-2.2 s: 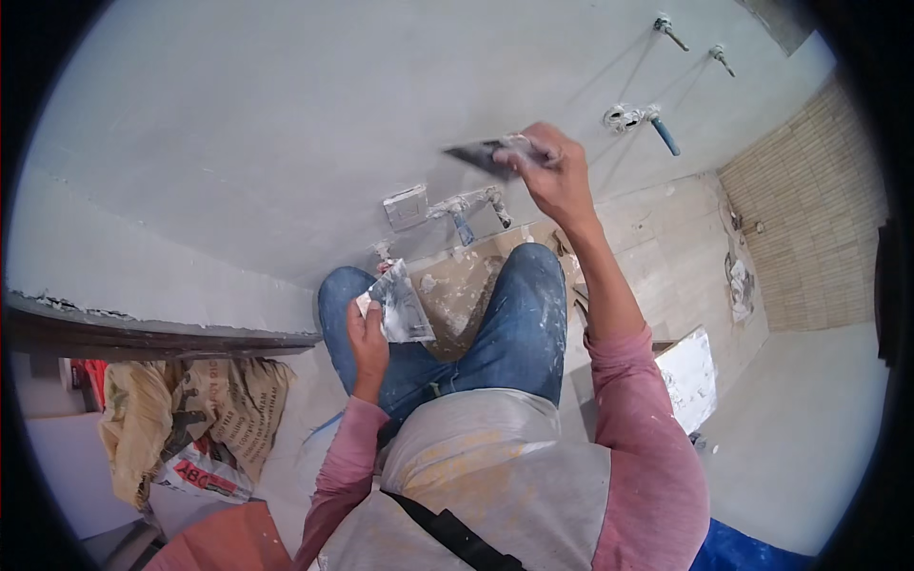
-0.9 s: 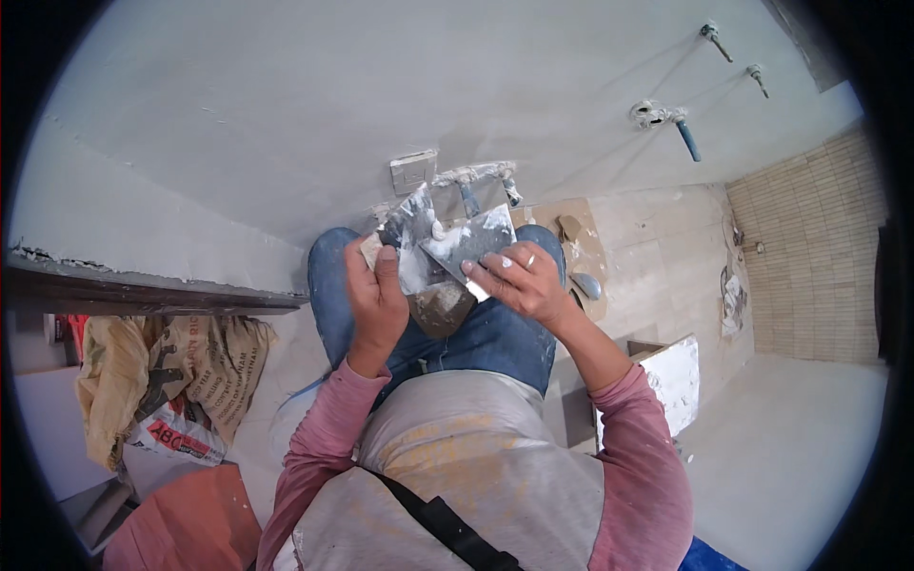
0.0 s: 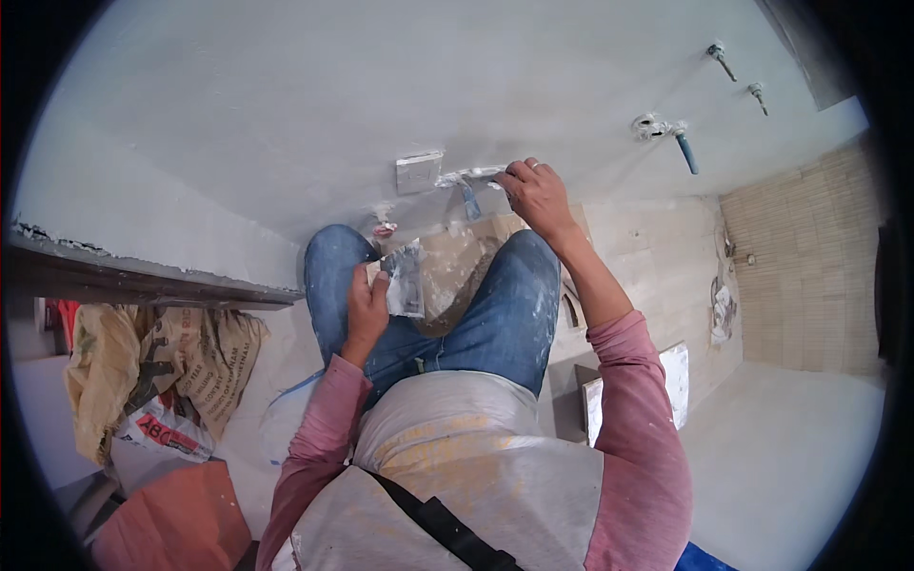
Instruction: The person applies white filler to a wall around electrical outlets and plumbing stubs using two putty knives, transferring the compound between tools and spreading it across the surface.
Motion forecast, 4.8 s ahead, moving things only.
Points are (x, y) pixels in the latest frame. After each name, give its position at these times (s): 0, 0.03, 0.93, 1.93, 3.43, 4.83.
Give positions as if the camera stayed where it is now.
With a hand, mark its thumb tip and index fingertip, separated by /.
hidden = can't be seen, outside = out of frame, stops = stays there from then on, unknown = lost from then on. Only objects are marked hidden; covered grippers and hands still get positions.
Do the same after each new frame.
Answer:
wide steel putty knife: (403, 280) (404, 280) (403, 281) (405, 281) (410, 279) (451, 268)
wide steel putty knife: (483, 174) (482, 173) (512, 142) (543, 143) (487, 160) (520, 278)
left hand: (382, 274)/(381, 269) (382, 274)/(382, 269) (383, 277)/(381, 270) (384, 275)/(385, 269) (387, 270)/(390, 268) (431, 245)/(441, 233)
right hand: (512, 185)/(502, 180) (511, 184)/(502, 179) (534, 149)/(529, 141) (556, 156)/(554, 145) (511, 165)/(505, 157) (537, 268)/(537, 258)

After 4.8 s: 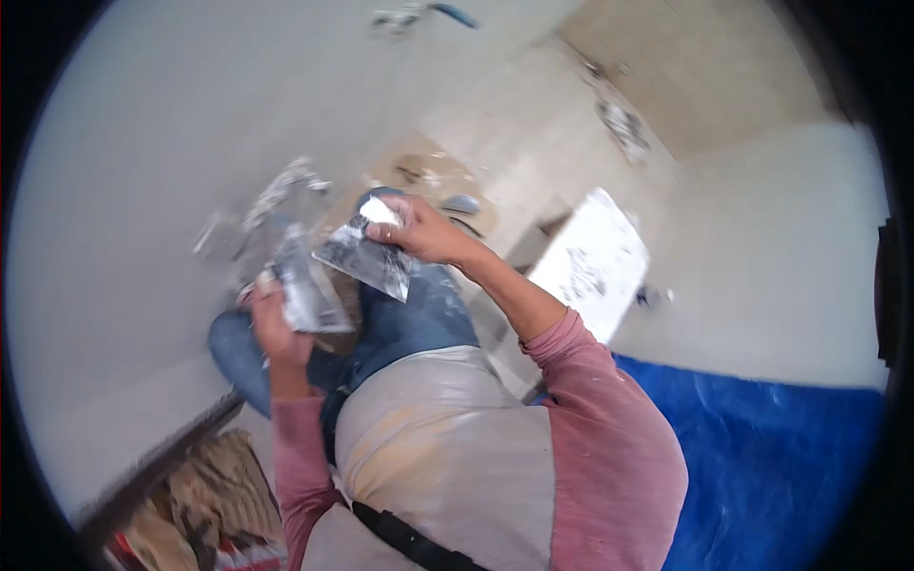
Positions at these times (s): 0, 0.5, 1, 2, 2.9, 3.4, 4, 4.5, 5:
wide steel putty knife: (307, 290) (370, 274) (376, 267) (364, 283) (396, 280) (491, 248) (313, 241) (247, 251) (284, 248)
wide steel putty knife: (368, 254) (590, 309) (588, 307) (573, 339) (601, 305) (627, 263) (379, 213) (336, 239) (355, 213)
left hand: (276, 285)/(278, 266) (338, 258)/(348, 243) (346, 252)/(357, 238) (338, 269)/(347, 257) (371, 264)/(377, 255) (466, 228)/(470, 225) (277, 256)/(277, 238) (216, 281)/(215, 263) (250, 246)/(255, 219)
right hand: (374, 236)/(375, 223) (608, 317)/(604, 298) (604, 317)/(598, 297) (600, 332)/(590, 331) (606, 313)/(611, 322) (630, 281)/(632, 273) (420, 232)/(392, 208) (356, 249)/(334, 220) (354, 179)/(346, 177)

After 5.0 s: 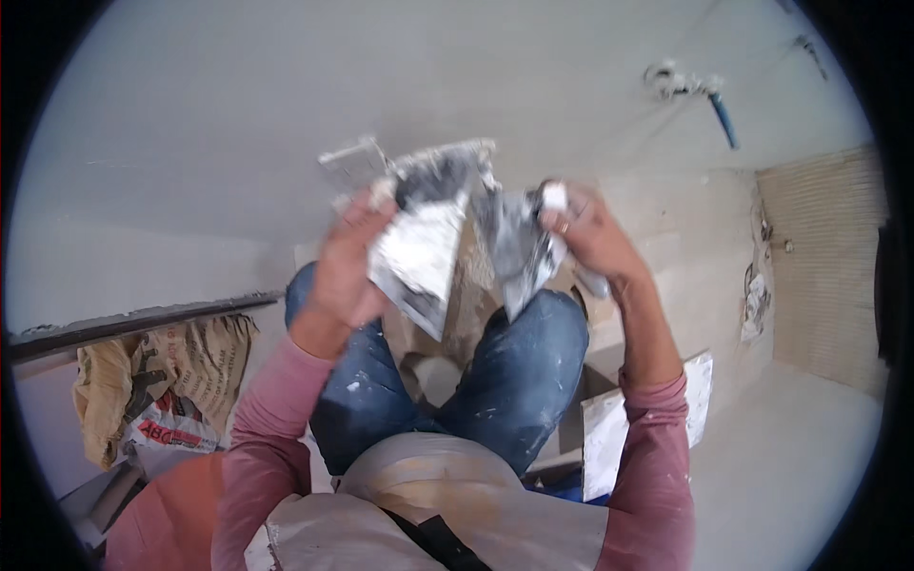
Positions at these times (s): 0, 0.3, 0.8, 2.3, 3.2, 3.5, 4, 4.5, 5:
wide steel putty knife: (424, 231) (385, 209) (367, 247) (371, 278) (311, 279) (307, 299) (349, 333) (346, 320) (322, 332)
wide steel putty knife: (517, 240) (599, 140) (523, 136) (452, 262) (425, 304) (379, 347) (399, 323) (491, 173) (488, 137)
left hand: (386, 204)/(410, 176) (335, 192)/(369, 158) (330, 228)/(352, 204) (338, 259)/(349, 235) (278, 273)/(292, 253) (271, 302)/(281, 291) (313, 321)/(320, 294) (308, 311)/(325, 285) (278, 323)/(298, 294)
right hand: (541, 208)/(530, 194) (623, 124)/(589, 112) (548, 129)/(530, 113) (459, 262)/(479, 254) (462, 332)/(443, 312) (426, 375)/(384, 354) (437, 352)/(395, 329) (527, 188)/(503, 173) (517, 136)/(508, 134)

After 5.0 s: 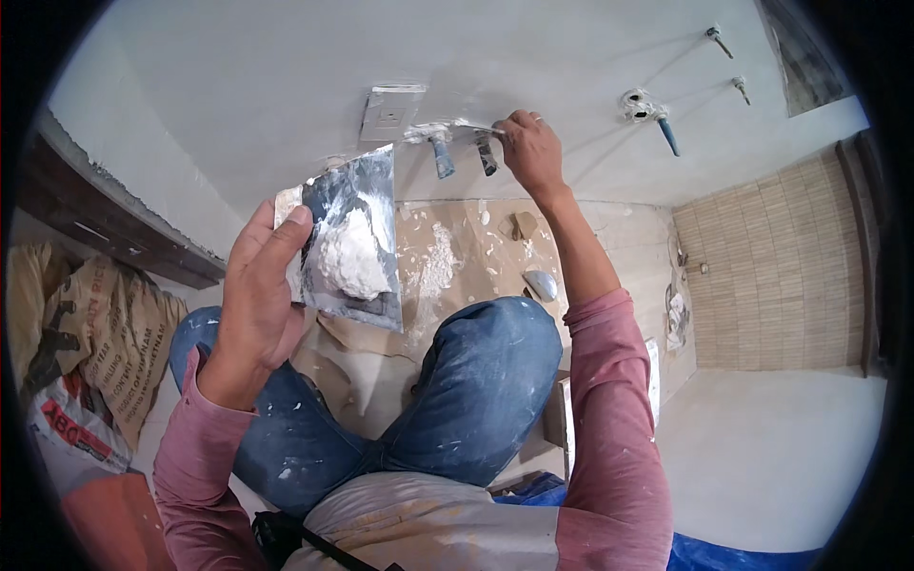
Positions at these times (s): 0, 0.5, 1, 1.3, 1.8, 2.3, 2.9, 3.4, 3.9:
wide steel putty knife: (348, 233) (328, 233) (332, 236) (335, 238) stops
wide steel putty knife: (481, 128) (488, 134) (501, 101) (514, 116) (473, 113) (482, 130) (512, 85) (504, 126) (565, 64)
left hand: (303, 207)/(326, 189) (278, 207)/(304, 185) (282, 206)/(309, 189) (281, 206)/(309, 188) (289, 210)/(317, 187) (287, 207)/(316, 189) (285, 209)/(310, 189) (295, 210)/(319, 190) (295, 209)/(322, 190)
right hand: (507, 130)/(499, 128) (510, 137)/(507, 132) (527, 106)/(523, 98) (530, 118)/(528, 113) (499, 111)/(494, 105) (510, 126)/(507, 122) (534, 97)/(530, 82) (522, 126)/(521, 123) (582, 72)/(582, 61)

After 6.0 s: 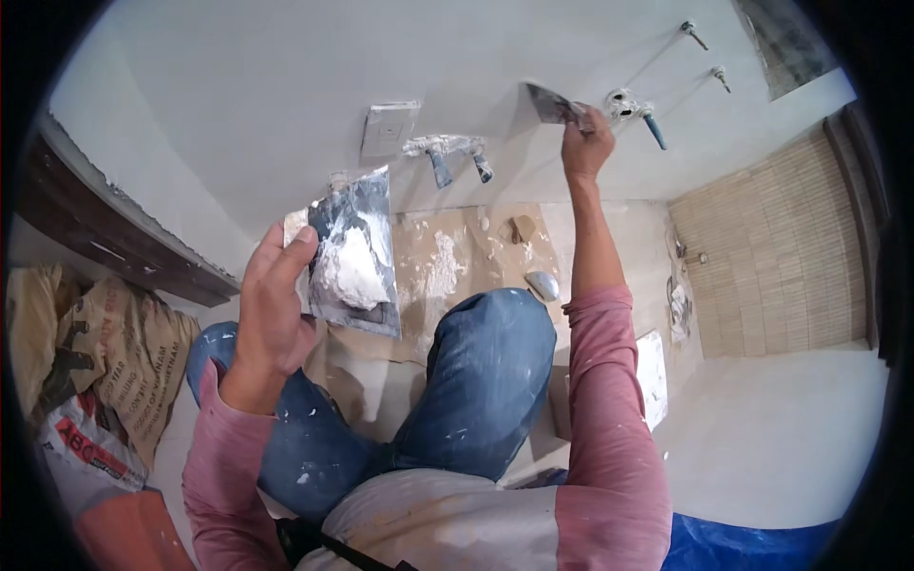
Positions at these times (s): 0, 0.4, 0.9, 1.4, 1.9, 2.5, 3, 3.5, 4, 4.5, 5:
wide steel putty knife: (351, 248) (353, 250) (350, 251) (356, 254) (357, 254) (357, 250) (359, 250) (371, 255) (346, 235) (334, 221) (342, 231)
wide steel putty knife: (556, 106) (520, 160) (542, 124) (490, 139) (512, 105) (491, 138) (518, 73) (516, 139) (450, 240) (437, 236) (412, 250)
left hand: (308, 229)/(329, 210) (310, 226)/(331, 208) (302, 229)/(327, 209) (311, 226)/(329, 209) (313, 229)/(334, 212) (315, 226)/(335, 210) (315, 228)/(335, 208) (332, 228)/(351, 209) (303, 209)/(325, 190) (295, 195)/(309, 180) (309, 207)/(321, 189)
right hand: (565, 121)/(568, 107) (536, 158)/(530, 158) (552, 132)/(554, 128) (506, 141)/(506, 134) (535, 108)/(533, 102) (510, 139)/(508, 132) (538, 69)/(540, 61) (541, 119)/(512, 115) (445, 203)/(432, 193) (445, 216)/(451, 203) (426, 244)/(443, 225)

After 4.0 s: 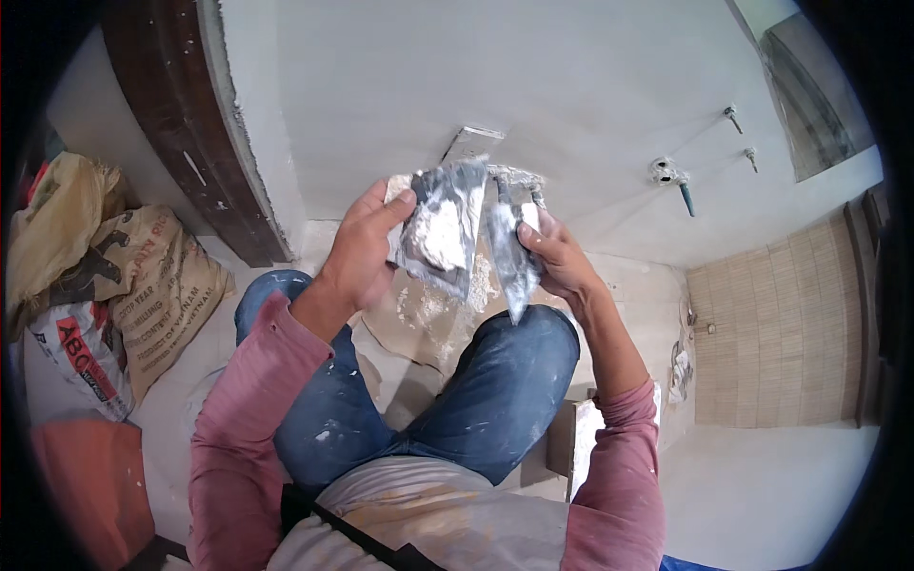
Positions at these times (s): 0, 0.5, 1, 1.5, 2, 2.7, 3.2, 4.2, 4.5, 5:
wide steel putty knife: (440, 223) (430, 209) (434, 220) (455, 256) stops
wide steel putty knife: (513, 253) (513, 242) (496, 246) (507, 244) (484, 144) (489, 127) (504, 98) (525, 91) (524, 138) (521, 133)
left hand: (412, 191)/(430, 183) (405, 179)/(416, 171) (413, 192)/(423, 181) (437, 227)/(442, 216) (429, 221)/(416, 216) (436, 229)/(423, 209) (431, 223)/(421, 212) stops
right hand: (517, 221)/(505, 211) (525, 227)/(528, 220) (509, 243)/(523, 233) (527, 250)/(530, 240) (520, 145)/(512, 137) (507, 127)/(505, 120) (528, 106)/(528, 100) (539, 99)/(546, 94) (539, 140)/(544, 132) (538, 134)/(542, 126)

